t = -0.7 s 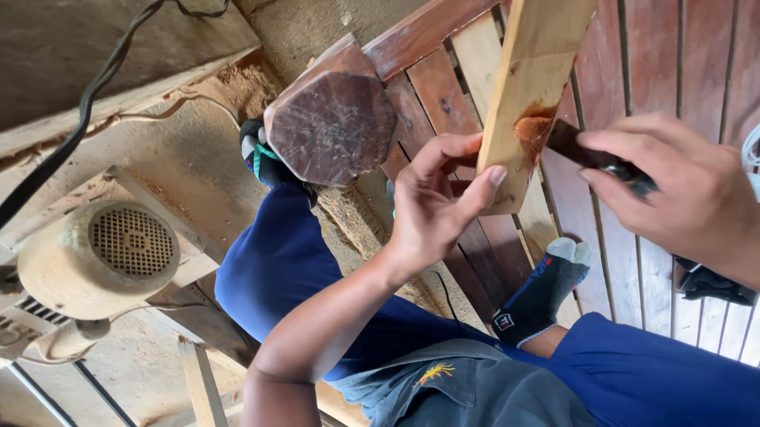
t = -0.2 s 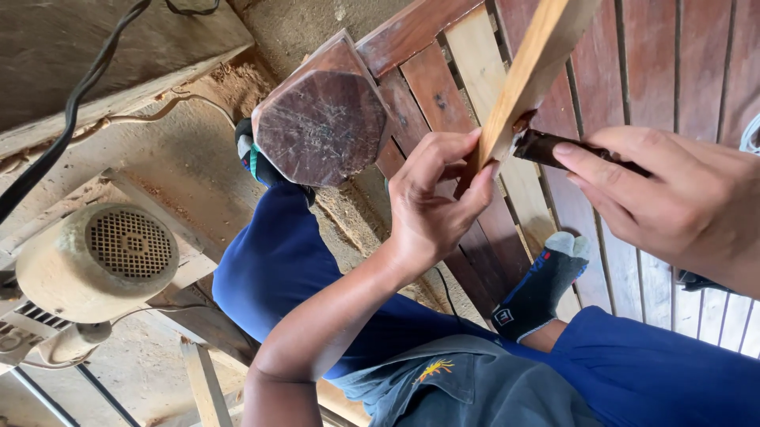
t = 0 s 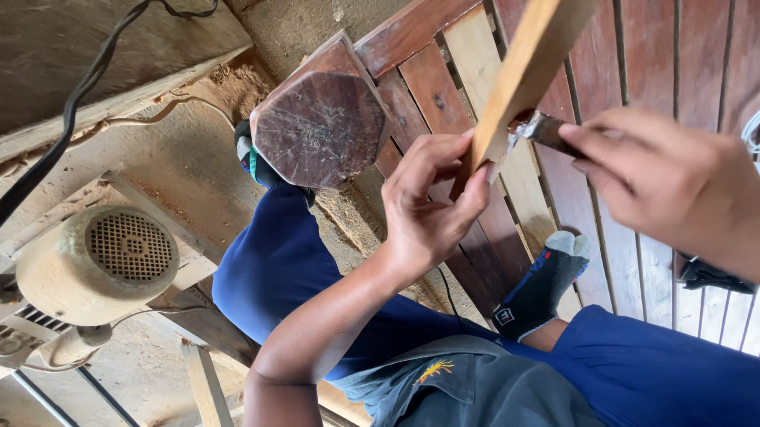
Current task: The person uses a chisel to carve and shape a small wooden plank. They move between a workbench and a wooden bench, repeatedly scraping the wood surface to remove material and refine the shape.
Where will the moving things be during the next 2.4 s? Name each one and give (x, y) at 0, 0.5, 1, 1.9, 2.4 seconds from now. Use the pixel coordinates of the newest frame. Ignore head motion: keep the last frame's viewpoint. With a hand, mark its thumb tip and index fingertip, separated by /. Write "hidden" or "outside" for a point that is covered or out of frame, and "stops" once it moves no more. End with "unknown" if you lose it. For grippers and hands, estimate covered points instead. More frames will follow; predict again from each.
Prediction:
light wooden plank: (524, 71) (629, 151) (597, 185) (595, 185) (589, 189)
dark-handled chisel: (564, 135) (536, 115) hidden hidden hidden
left hand: (487, 169)/(473, 139) (541, 239)/(542, 201) (533, 251)/(532, 215) (536, 246)/(541, 211) (532, 252)/(531, 217)
right hand: (580, 154)/(566, 132) (519, 128)/(517, 89) (447, 117)/(427, 78) (458, 122)/(431, 99) (451, 128)/(444, 114)

